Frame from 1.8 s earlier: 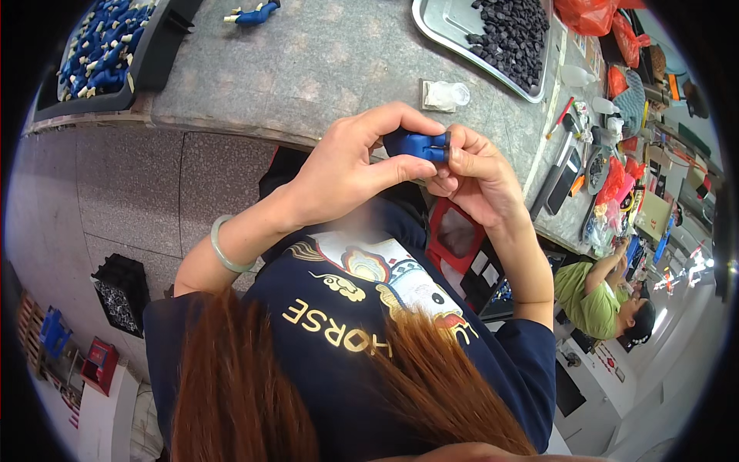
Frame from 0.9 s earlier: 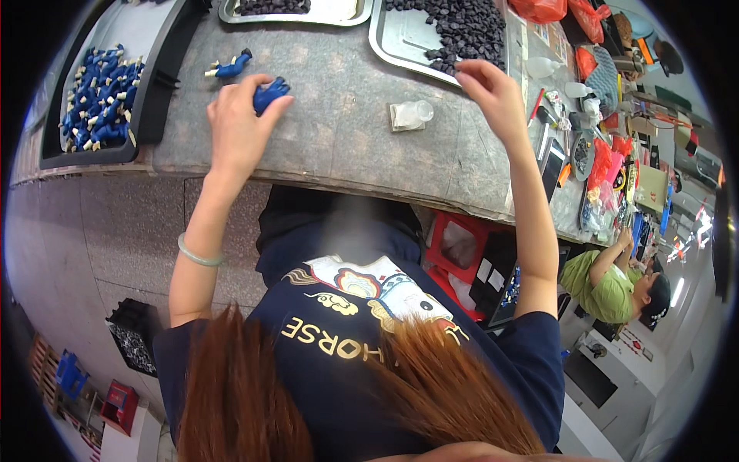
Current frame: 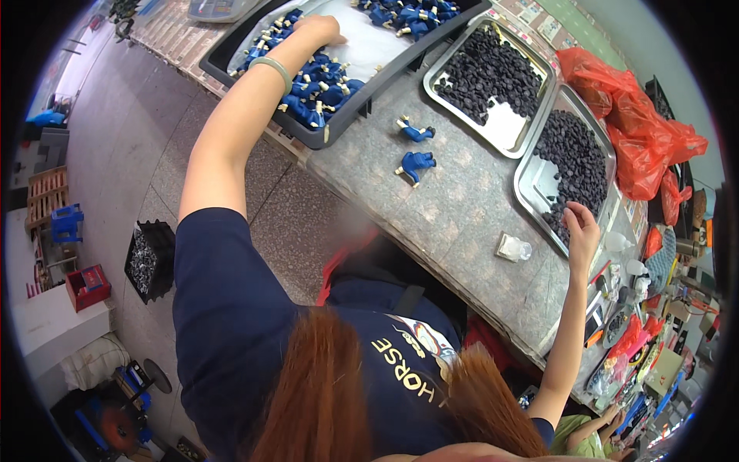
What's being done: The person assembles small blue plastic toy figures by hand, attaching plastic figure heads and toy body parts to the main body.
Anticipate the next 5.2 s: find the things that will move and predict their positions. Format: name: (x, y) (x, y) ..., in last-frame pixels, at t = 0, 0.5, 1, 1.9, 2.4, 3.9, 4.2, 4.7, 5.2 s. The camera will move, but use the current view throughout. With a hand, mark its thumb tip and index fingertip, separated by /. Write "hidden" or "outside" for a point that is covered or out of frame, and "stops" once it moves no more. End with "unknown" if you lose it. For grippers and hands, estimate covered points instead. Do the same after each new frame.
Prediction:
blue toy figure body: hidden (403, 103) (466, 240) (470, 253) (476, 260) (492, 262) (463, 227) (470, 225) (466, 230)
small black toy shoe: hidden hidden (533, 252) (535, 250) (544, 263) (511, 264) (483, 223) (486, 222) (483, 229)
left hand: (336, 33)/(326, 31) (389, 89)/(410, 77) (459, 229)/(473, 225) (461, 239)/(475, 250) (473, 238)/(480, 254) (488, 274)/(493, 260) (465, 240)/(467, 221) (464, 237)/(471, 220) (468, 239)/(469, 226)
right hand: (568, 210)/(567, 204) (567, 256)/(564, 251) (542, 253)/(539, 252) (542, 250)/(540, 249) (555, 266)/(549, 263) (521, 268)/(517, 250) (513, 130)/(511, 122) (523, 105)/(524, 105) (564, 258)/(560, 255)

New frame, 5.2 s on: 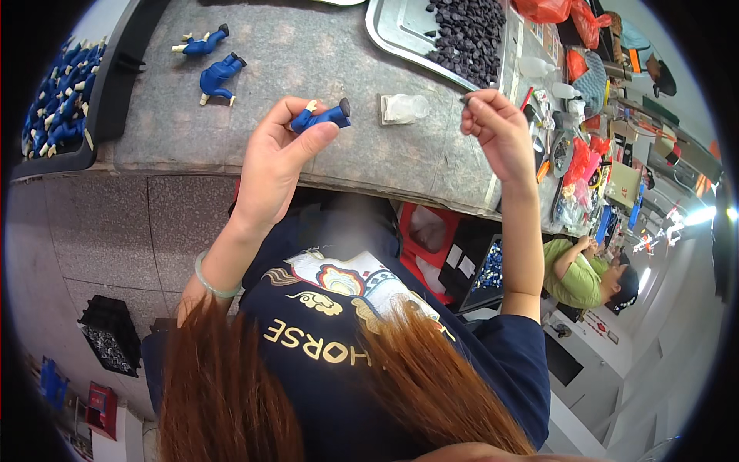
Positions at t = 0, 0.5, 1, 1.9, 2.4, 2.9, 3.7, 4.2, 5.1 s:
blue toy figure body: (321, 119) (323, 126) (341, 131) (378, 148) (392, 169) (390, 157) (378, 172) (255, 82) (244, 88)
small black toy shoe: (345, 106) (344, 113) (358, 112) (409, 143) (425, 168) (421, 149) (411, 167) (350, 122) (265, 72)
small black toy shoe: (465, 100) (428, 108) (454, 108) (410, 159) (426, 184) (425, 166) (413, 183) (354, 136) (270, 81)
left hand: (328, 129)/(325, 112) (325, 128)/(324, 115) (327, 121)/(346, 122) (380, 151)/(387, 144) (397, 181)/(395, 166) (372, 170)/(399, 167) (384, 185)/(382, 169) (270, 95)/(249, 64) unknown
right hand: (478, 102)/(471, 99) (436, 105)/(433, 104) (467, 105)/(462, 102) (421, 147)/(417, 153) (433, 172)/(432, 171) (424, 159)/(417, 134) (421, 168)/(415, 172) (453, 40)/(449, 25) (479, 69)/(475, 64)

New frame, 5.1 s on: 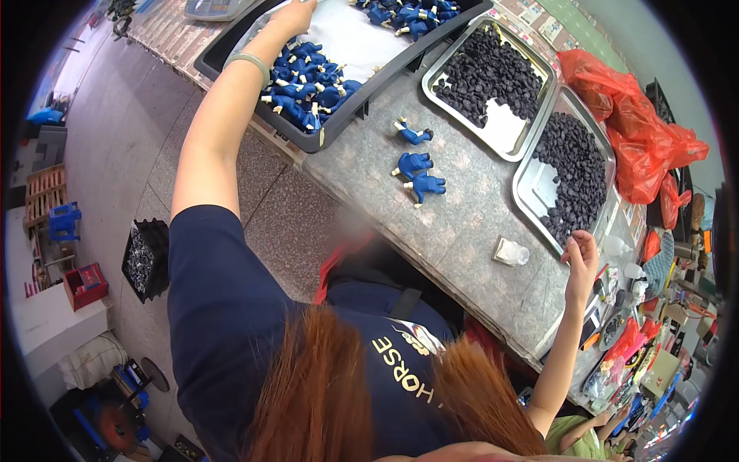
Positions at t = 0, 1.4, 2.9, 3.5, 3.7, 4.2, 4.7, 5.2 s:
blue toy figure body: hidden (439, 223) (477, 285) (481, 294) (481, 299) (494, 283) (450, 227) (444, 219)
small black toy shoe: hidden (532, 260) (502, 286) (499, 304) (499, 310) (507, 286) (467, 220) (459, 208)
left hand: (305, 16)/(303, 15) (429, 205)/(452, 210) (475, 275)/(485, 279) (479, 303)/(485, 289) (479, 311)/(486, 295) (477, 287)/(494, 277) (450, 229)/(452, 222) (441, 214)/(448, 217)
right hand: (570, 239)/(569, 235) (541, 263)/(537, 260) (516, 287)/(512, 284) (505, 305)/(504, 301) (505, 310)/(506, 308) (506, 294)/(511, 276) (523, 132)/(524, 124) (522, 128)/(517, 108)

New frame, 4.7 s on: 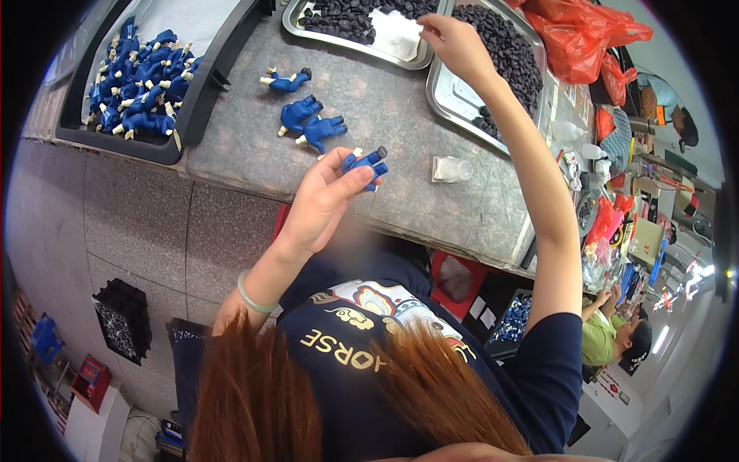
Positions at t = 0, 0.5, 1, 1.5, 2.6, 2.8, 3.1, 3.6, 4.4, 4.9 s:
blue toy figure body: (365, 167) (355, 161) (369, 162) (385, 174) (396, 183) (411, 191) (419, 198) (429, 212) (429, 218) (314, 113)
small black toy shoe: (382, 152) (369, 142) (384, 145) (398, 155) (409, 164) (426, 172) (440, 186) (455, 207) (459, 214) (403, 174)
small black toy shoe: hidden hidden hidden (500, 158) (499, 169) (468, 197) (447, 201) (456, 221) (457, 228) (403, 187)
left hand: (365, 171)/(366, 161) (349, 156)/(360, 156) (361, 159)/(374, 156) (371, 161)/(391, 158) (389, 178)/(405, 167) (405, 188)/(418, 170) (423, 204)/(429, 176) (436, 228)/(444, 195) (417, 232)/(440, 236) (332, 130)/(336, 98)
right hand: (424, 32)/(423, 24) (422, 29)/(409, 9) (402, 29)/(398, 25) (507, 157)/(500, 150) (506, 170)/(501, 169) (485, 191)/(478, 190) (461, 194)/(453, 198) (464, 215)/(463, 222) (462, 225)/(457, 198) (491, 89)/(491, 81)

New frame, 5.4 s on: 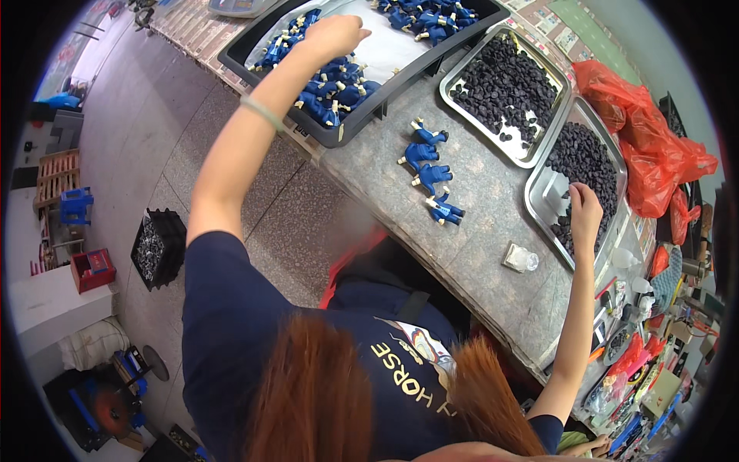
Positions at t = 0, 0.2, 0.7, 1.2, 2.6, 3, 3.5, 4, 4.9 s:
blue toy figure body: hidden hidden (376, 50) (473, 277) (486, 281) (486, 291) (498, 278) (463, 246) (479, 251)
small black toy shoe: hidden hidden hidden (538, 264) (508, 283) (503, 296) (510, 283) (480, 238) (493, 242)
left hand: (376, 37)/(364, 29) (359, 47)/(353, 32) (374, 44)/(381, 32) (474, 267)/(487, 266) (490, 277)/(496, 270) (486, 293)/(492, 284) (486, 276)/(499, 275) (469, 244)/(476, 234) (481, 243)/(489, 238)
right hand: (574, 190)/(575, 186) (582, 216)/(579, 214) (580, 260)/(575, 254) (544, 264)/(541, 264) (518, 284)/(511, 284) (509, 295)/(508, 294) (514, 286)/(521, 265) (516, 138)/(514, 126) (558, 273)/(553, 268)

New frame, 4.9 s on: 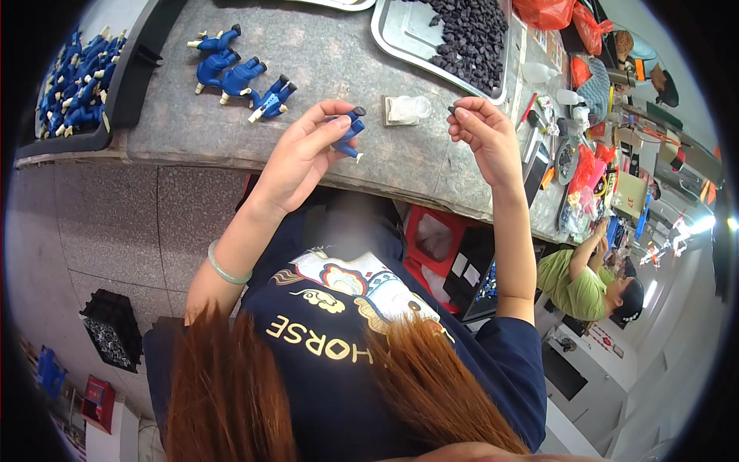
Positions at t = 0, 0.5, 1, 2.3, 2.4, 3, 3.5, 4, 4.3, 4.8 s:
blue toy figure body: (345, 131) hidden hidden (376, 166) (387, 166) (294, 98) (283, 113) stops
small black toy shoe: (359, 111) hidden hidden (406, 158) (416, 155) (352, 127) (304, 111) stops
small black toy shoe: (451, 110) (431, 110) (452, 107) (407, 174) (416, 168) (349, 139) (299, 122) stops
small black toy shoe: hidden hidden hidden hidden hidden hidden hidden hidden (476, 95) (432, 110)
right hand: (465, 109)/(456, 106) (438, 107)/(436, 109) (457, 110)/(454, 110) (416, 166)/(417, 168) (419, 168)/(418, 158) (459, 67)/(459, 60) (449, 28)/(445, 21) (477, 63)/(476, 64) (483, 93)/(476, 89) (441, 106)/(439, 108)

